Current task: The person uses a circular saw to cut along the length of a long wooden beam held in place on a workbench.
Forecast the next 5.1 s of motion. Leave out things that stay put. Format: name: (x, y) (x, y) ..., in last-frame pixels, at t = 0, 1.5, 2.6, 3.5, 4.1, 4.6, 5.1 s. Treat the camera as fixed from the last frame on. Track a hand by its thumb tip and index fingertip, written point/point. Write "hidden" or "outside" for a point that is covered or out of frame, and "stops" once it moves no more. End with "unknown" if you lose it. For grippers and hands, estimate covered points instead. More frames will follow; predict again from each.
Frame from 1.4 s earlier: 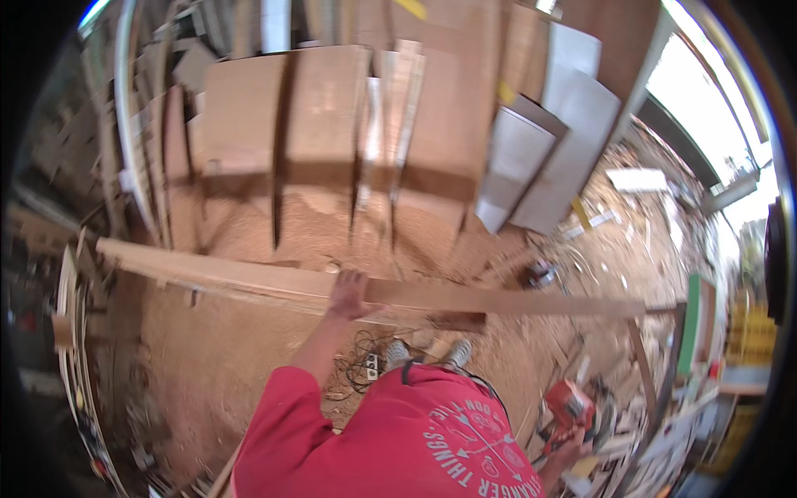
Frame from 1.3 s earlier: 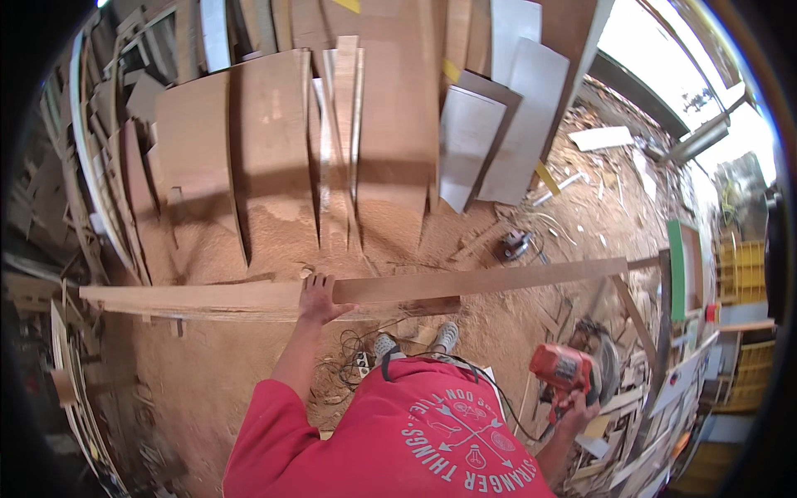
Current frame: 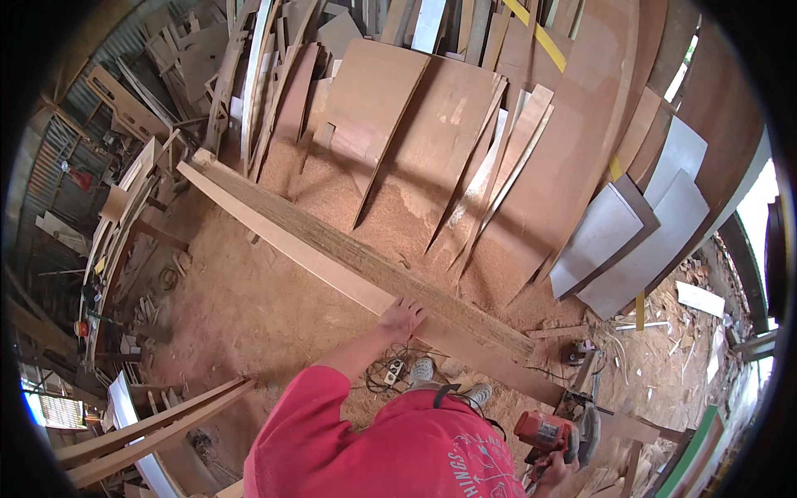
red circular saw: (560, 432) (564, 430) (567, 448) (632, 446) (634, 463) (632, 434) (630, 430)
long pale wooden plank: (396, 311) (412, 307) (482, 330) (527, 355) (575, 402) stops
left hand: (412, 334)/(422, 311) (412, 326)/(430, 310) (458, 337)/(472, 304) (518, 373)/(524, 349) (587, 451)/(583, 439) (606, 432)/(596, 424) (605, 422)/(594, 416)
right hand: (554, 452)/(562, 443) (556, 448)/(562, 445) (549, 467)/(553, 464) (625, 469)/(628, 461) (634, 487)/(636, 474) (642, 456)/(639, 442) (639, 451)/(636, 441)

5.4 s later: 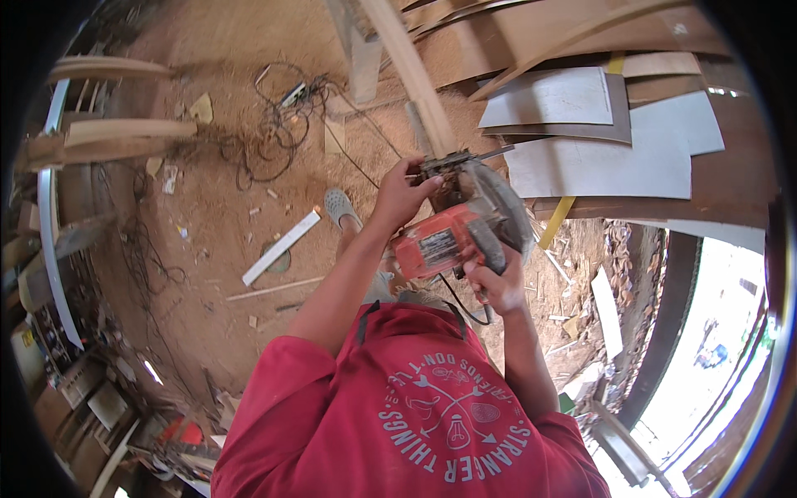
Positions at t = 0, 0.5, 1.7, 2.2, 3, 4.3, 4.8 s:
red circular saw: (463, 227) (465, 218) (458, 218) (457, 221) (454, 217) (453, 219) (453, 211)
left hand: (436, 180)/(421, 163) (433, 180)/(430, 158) (430, 182)/(432, 163) (419, 184)/(430, 175) (432, 181)/(411, 176) (410, 181)/(410, 167) (409, 265)/(424, 206)
right hand: (467, 266)/(467, 257) (475, 262)/(473, 249) (459, 268)/(461, 255) (453, 270)/(455, 255) (448, 267)/(452, 250) (439, 256)/(451, 241) (424, 251)/(437, 235)

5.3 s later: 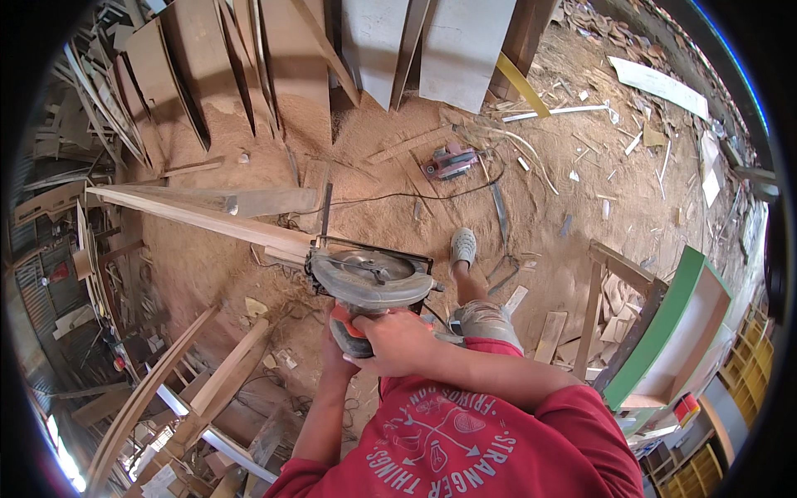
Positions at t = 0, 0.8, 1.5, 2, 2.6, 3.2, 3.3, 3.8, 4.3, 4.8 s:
red circular saw: (366, 286) (328, 281) (300, 282) (287, 277) (309, 270) (309, 270) (310, 267) (306, 267) (321, 280) (320, 284)
left hand: (377, 334)/(354, 301) (324, 319)/(319, 295) (294, 315)/(292, 293) (247, 264)/(241, 250) (276, 227)/(258, 240) (271, 283)/(270, 272) (296, 310)/(291, 289) (329, 315)/(319, 287) (333, 313)/(308, 285) (328, 317)/(304, 289)
right hand: (361, 359)/(363, 327) (303, 356)/(314, 317) (260, 349)/(281, 318) (255, 340)/(272, 307) (285, 334)/(296, 300) (296, 333)/(309, 296) (295, 337)/(307, 301) (310, 332)/(311, 303) (377, 270)/(382, 292) (380, 271)/(387, 297)

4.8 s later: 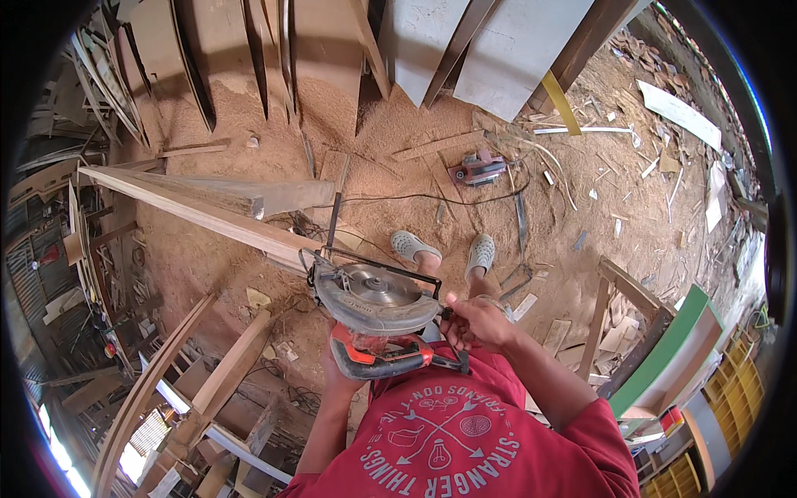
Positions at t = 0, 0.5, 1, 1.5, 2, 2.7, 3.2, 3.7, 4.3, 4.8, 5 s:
red circular saw: (376, 311) (373, 313) (368, 316) (366, 319) (365, 316) (371, 307) (378, 291) (357, 308) (353, 292) (358, 301) (388, 308)
left hand: (382, 345)/(354, 314) (379, 347)/(350, 314) (370, 355)/(353, 326) (374, 357)/(360, 332) (378, 358)/(365, 329) (385, 350)/(385, 322) (385, 349)/(354, 310) (386, 344)/(346, 304) (394, 333)/(356, 292) (402, 340)/(360, 313) (427, 354)/(381, 330)
right hand: (445, 303)/(448, 328) (428, 327)/(433, 275) (430, 326)/(429, 279) (434, 340)/(446, 305) (433, 327)/(441, 327) (439, 318)/(449, 312) (448, 287)/(462, 283) (401, 347)/(403, 315) (360, 331)/(369, 322) (388, 335)/(398, 322) (430, 340)/(438, 322)

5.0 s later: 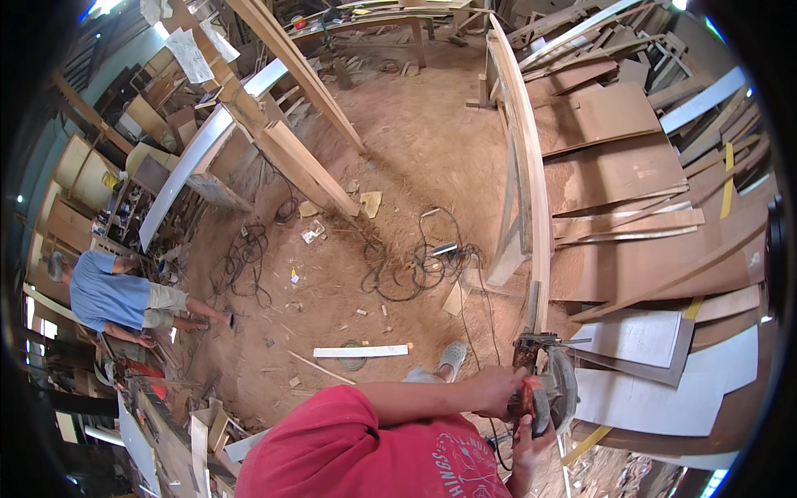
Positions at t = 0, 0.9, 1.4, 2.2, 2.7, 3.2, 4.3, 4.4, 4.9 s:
red circular saw: (544, 383) (505, 450) (520, 434) (522, 419) (522, 405) (525, 397) (527, 365) (526, 362) (529, 350)
long pale wooden plank: (536, 164) (536, 164) (536, 164) (530, 204) (527, 204) (525, 196) (519, 184) stops
left hand: (510, 418)/(515, 380) (481, 437)/(490, 413) (525, 375)/(529, 368) (547, 396)/(547, 350) (546, 371)/(527, 304) (547, 364)/(528, 296) (549, 328)/(528, 281) (545, 321)/(527, 284) (548, 316)/(525, 292)
right hand: (527, 416)/(529, 416) (487, 466)/(497, 461) (502, 444)/(515, 442) (505, 424)/(517, 426) (512, 410)/(524, 413) (515, 404)/(524, 406) (517, 363)/(528, 366) (518, 360)/(528, 361) (519, 346)/(531, 345)

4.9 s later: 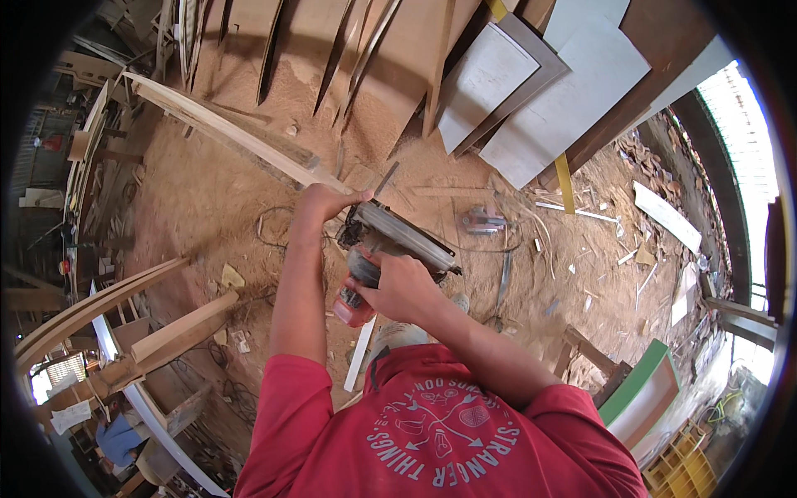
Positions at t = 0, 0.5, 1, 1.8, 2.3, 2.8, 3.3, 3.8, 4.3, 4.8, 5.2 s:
red circular saw: (386, 249) (376, 243) (367, 236) (349, 224) (339, 216) (324, 201) (308, 192) (291, 182) (276, 172) (280, 167) (268, 162)
left hand: (368, 200)/(334, 209) (351, 190)/(319, 198) (341, 183)/(301, 194) (326, 174)/(293, 186) (312, 168)/(291, 175) (276, 160)/(254, 145) (267, 165)/(262, 144) (259, 168)/(269, 147) (258, 168)/(272, 149) (244, 157)/(257, 141) (225, 148)/(231, 126)
right hand: (353, 285)/(371, 255) (332, 276)/(350, 248) (317, 268)/(334, 249) (295, 254)/(314, 227) (283, 245)/(307, 228) (276, 242)/(295, 212) (271, 226)/(290, 198) (259, 215)/(287, 200) (244, 200)/(272, 182) (234, 196)/(253, 176) (224, 191)/(245, 169)

